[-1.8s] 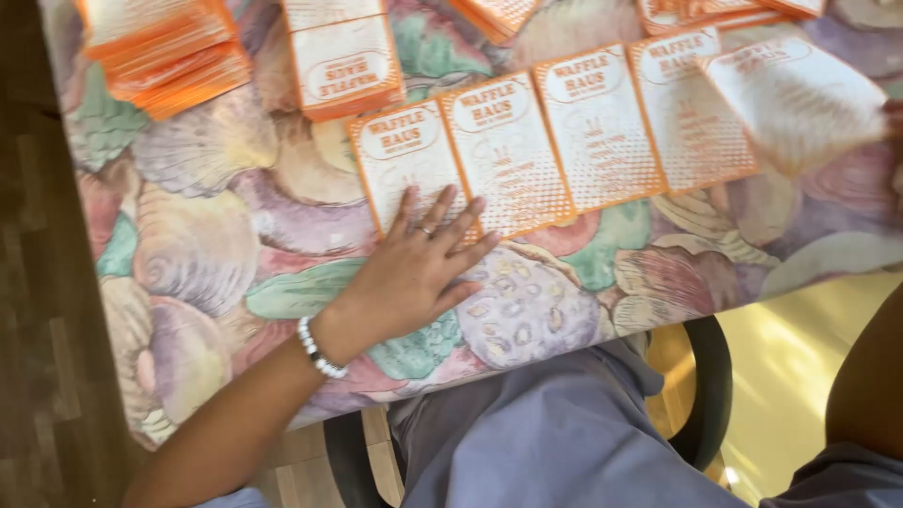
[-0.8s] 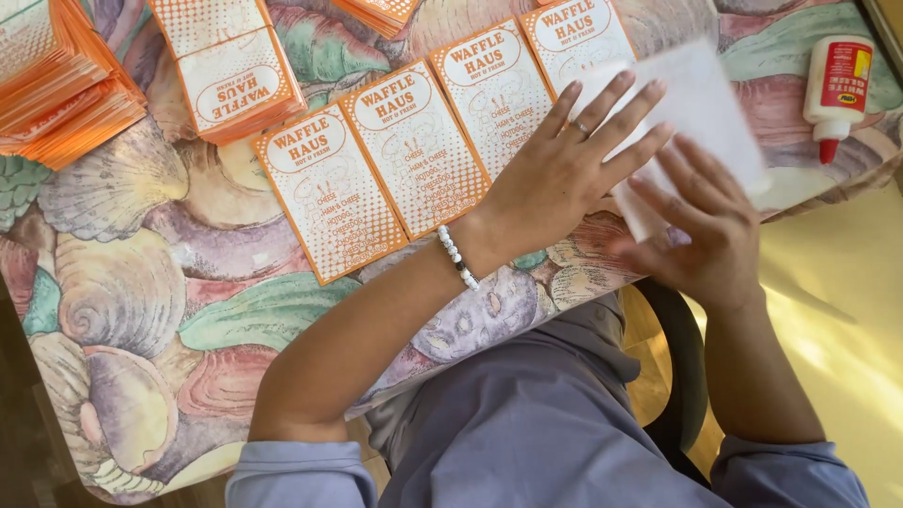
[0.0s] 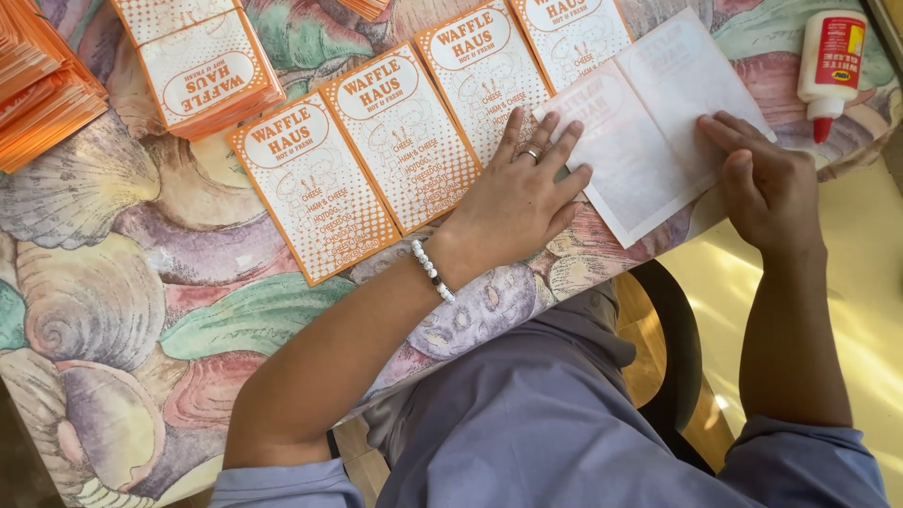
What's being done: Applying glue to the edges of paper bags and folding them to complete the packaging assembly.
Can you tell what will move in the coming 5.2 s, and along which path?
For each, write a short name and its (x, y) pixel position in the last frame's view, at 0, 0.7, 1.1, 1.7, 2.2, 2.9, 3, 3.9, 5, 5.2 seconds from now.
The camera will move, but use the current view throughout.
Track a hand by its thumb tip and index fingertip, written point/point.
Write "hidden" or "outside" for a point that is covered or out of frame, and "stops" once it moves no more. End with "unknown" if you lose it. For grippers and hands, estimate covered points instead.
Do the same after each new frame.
orange and white Waffle Haus paper bag: (655, 127) (643, 131) (648, 133) (637, 137) stops
white glue bottle with red label and tip: (832, 62) (765, 151) (727, 202) (706, 229) (709, 234) (753, 201) (736, 216) (764, 203) (773, 205) (774, 209)
left hand: (582, 205)/(583, 175) (584, 228)/(616, 201) (581, 234)/(590, 227) (577, 236)/(590, 234) (574, 235)/(590, 234) (570, 232)/(590, 232) (570, 232)/(590, 232) (571, 231)/(586, 231) (576, 234)/(586, 227) (574, 236)/(595, 211)

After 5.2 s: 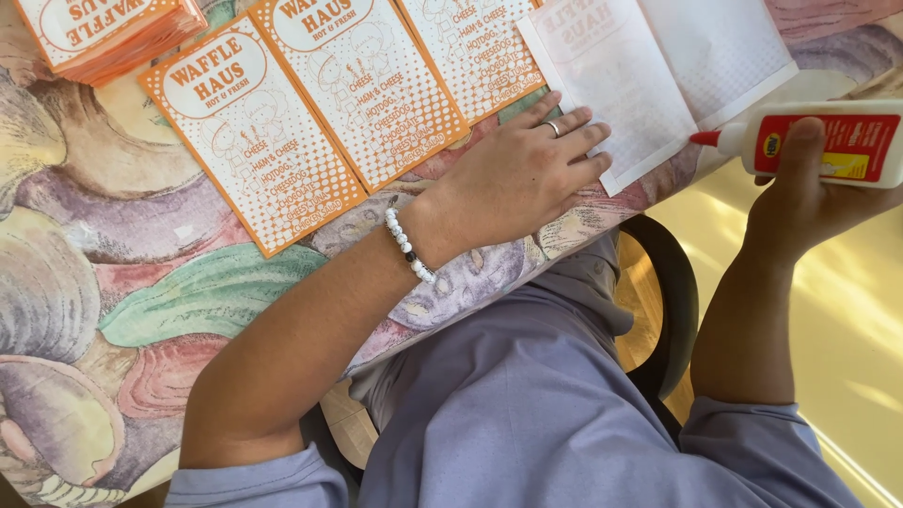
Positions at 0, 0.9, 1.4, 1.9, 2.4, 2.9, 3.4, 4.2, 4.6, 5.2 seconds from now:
orange and white Waffle Haus paper bag: (655, 68) (606, 46) (577, 81) (575, 89) (577, 98) (564, 92) (554, 94) (555, 99) stops
white glue bottle with red label and tip: (818, 144) (852, 208) (749, 196) (663, 236) (650, 231) (649, 222) (684, 211) (688, 211) (727, 197) (759, 187)
left hand: (582, 186)/(607, 155) (577, 142)/(579, 117) (574, 179)/(598, 137) (566, 191)/(587, 130) (548, 212)/(576, 153) (543, 210)/(573, 155) (539, 209)/(570, 153) stops
right hand: (816, 109)/(836, 118) (854, 188)/(880, 193) (734, 177)/(778, 197) (641, 217)/(709, 219) (629, 210)/(706, 233) (635, 198)/(706, 229) (673, 187)/(743, 215) (687, 187)/(755, 212) (724, 171)/(795, 188) (754, 164)/(810, 174)

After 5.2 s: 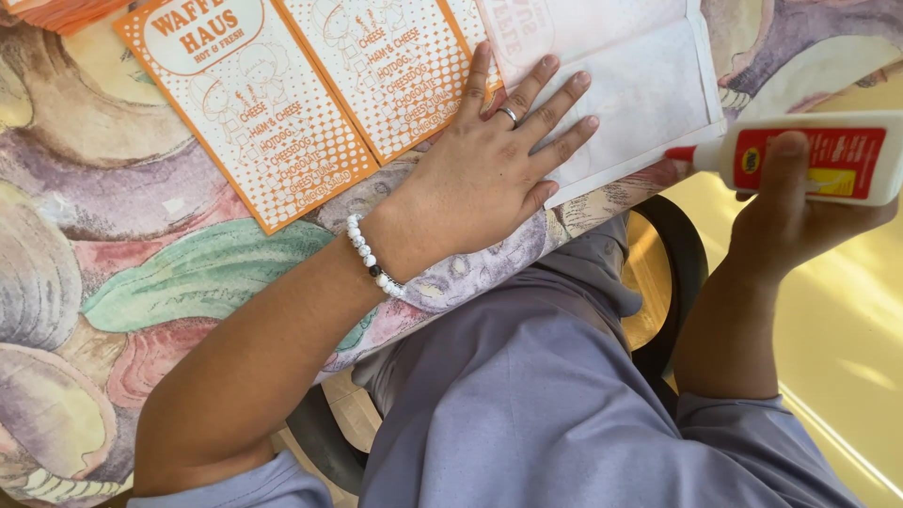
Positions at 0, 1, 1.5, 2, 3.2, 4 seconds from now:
orange and white Waffle Haus paper bag: (595, 56) (595, 59) (599, 54) (631, 123) (608, 218) (645, 240)
white glue bottle with red label and tip: (807, 158) (849, 136) (855, 54) outside outside outside
left hand: (559, 186)/(598, 123) (560, 185)/(598, 125) (561, 185)/(599, 120) (552, 182)/(567, 183) (583, 191)/(628, 158) (693, 194)/(680, 131)
right hand: (796, 135)/(857, 145) (863, 108)/(868, 121) unknown

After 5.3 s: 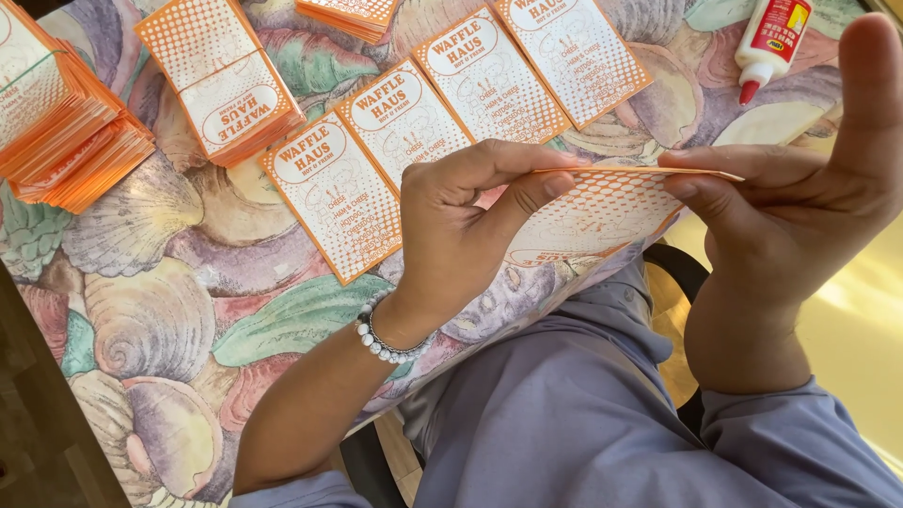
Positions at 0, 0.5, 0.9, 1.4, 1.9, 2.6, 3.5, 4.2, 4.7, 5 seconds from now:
orange and white Waffle Haus paper bag: (600, 209) (585, 188) (570, 161) (575, 195) (584, 160) (612, 170) (597, 188) (616, 169) (664, 73) (691, 21)
left hand: (567, 176)/(573, 161) (562, 171)/(556, 156) (508, 132)/(506, 125) (554, 163)/(550, 151) (495, 123)/(489, 120) (517, 156)/(513, 160) (565, 265)/(566, 205) (578, 278)/(585, 222) (582, 280)/(603, 250) (572, 285)/(592, 264)
right hand: (671, 159)/(853, 42) (587, 176)/(604, 134) (635, 189)/(682, 69) (618, 209)/(660, 50) (701, 130)/(842, 22) (703, 121)/(784, 34) (642, 172)/(595, 159) (668, 252)/(746, 174) unknown

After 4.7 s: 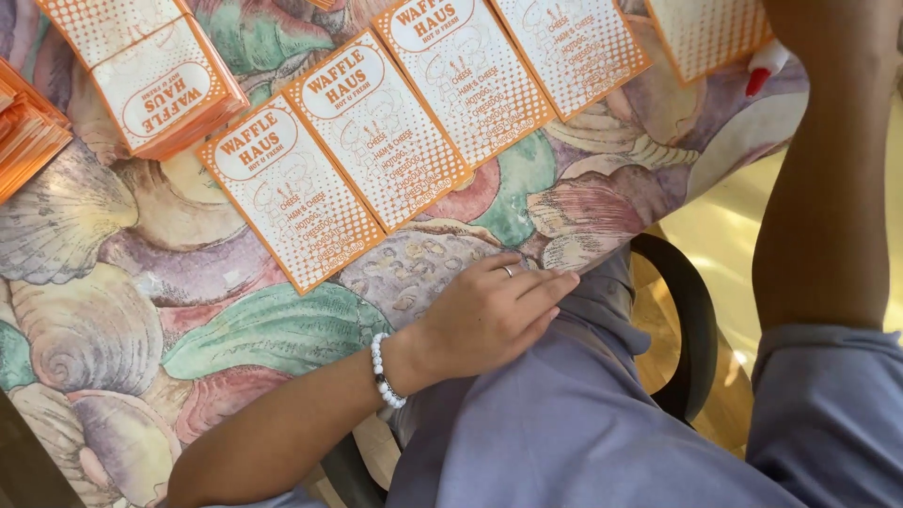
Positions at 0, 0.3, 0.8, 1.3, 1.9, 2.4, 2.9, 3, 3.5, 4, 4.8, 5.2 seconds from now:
orange and white Waffle Haus paper bag: (665, 78) (701, 11) (701, 11) (701, 11) (725, 9) (716, 37) (700, 85) stops
orange and white Waffle Haus paper bag: (571, 35) (552, 32) (552, 65) (481, 160) (531, 184) (531, 187) (517, 180) (512, 177) (521, 174) (516, 174) (498, 170) (497, 169)
white glue bottle with red label and tip: (770, 59) (770, 59) (770, 59) (770, 59) (770, 59) (770, 59) (779, 126) (709, 187) (581, 265) (604, 253) (592, 239) (578, 249)
left hand: (559, 310)/(583, 277) (548, 312)/(571, 290) (530, 288)/(535, 281) (496, 216)/(518, 162) (503, 250)/(519, 213) (512, 247)/(526, 214) (516, 247)/(532, 202) stops

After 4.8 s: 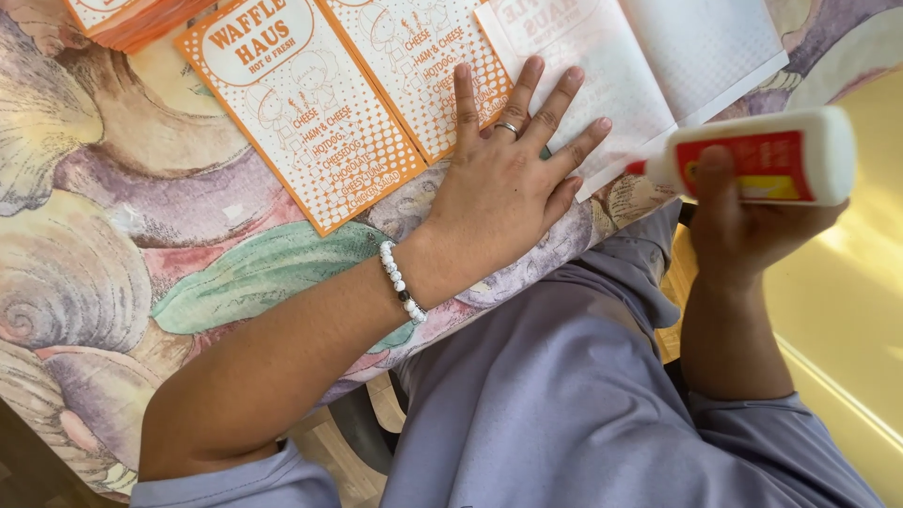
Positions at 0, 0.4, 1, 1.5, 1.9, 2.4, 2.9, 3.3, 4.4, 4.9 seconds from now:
orange and white Waffle Haus paper bag: (631, 59) (631, 59) (634, 57) (634, 60) (640, 68) (634, 63) (574, 89) stops
white glue bottle with red label and tip: (748, 161) (726, 166) (781, 126) (817, 114) outside outside outside outside (691, 264) (634, 263)
left hand: (583, 182)/(610, 123) (582, 182)/(610, 124) (583, 182)/(612, 122) (583, 183)/(610, 122) (587, 181)/(615, 120) (592, 199)/(607, 138) (558, 223)/(550, 149) (576, 220)/(624, 168) (556, 224)/(588, 167) (557, 225)/(584, 166)
right hand: (716, 158)/(803, 176) (708, 159)/(753, 182) (763, 132)/(788, 163) (779, 121)/(800, 134) (785, 115)/(808, 128) outside outside (874, 184)/(877, 198) (631, 216)/(695, 214) (635, 205)/(663, 214)

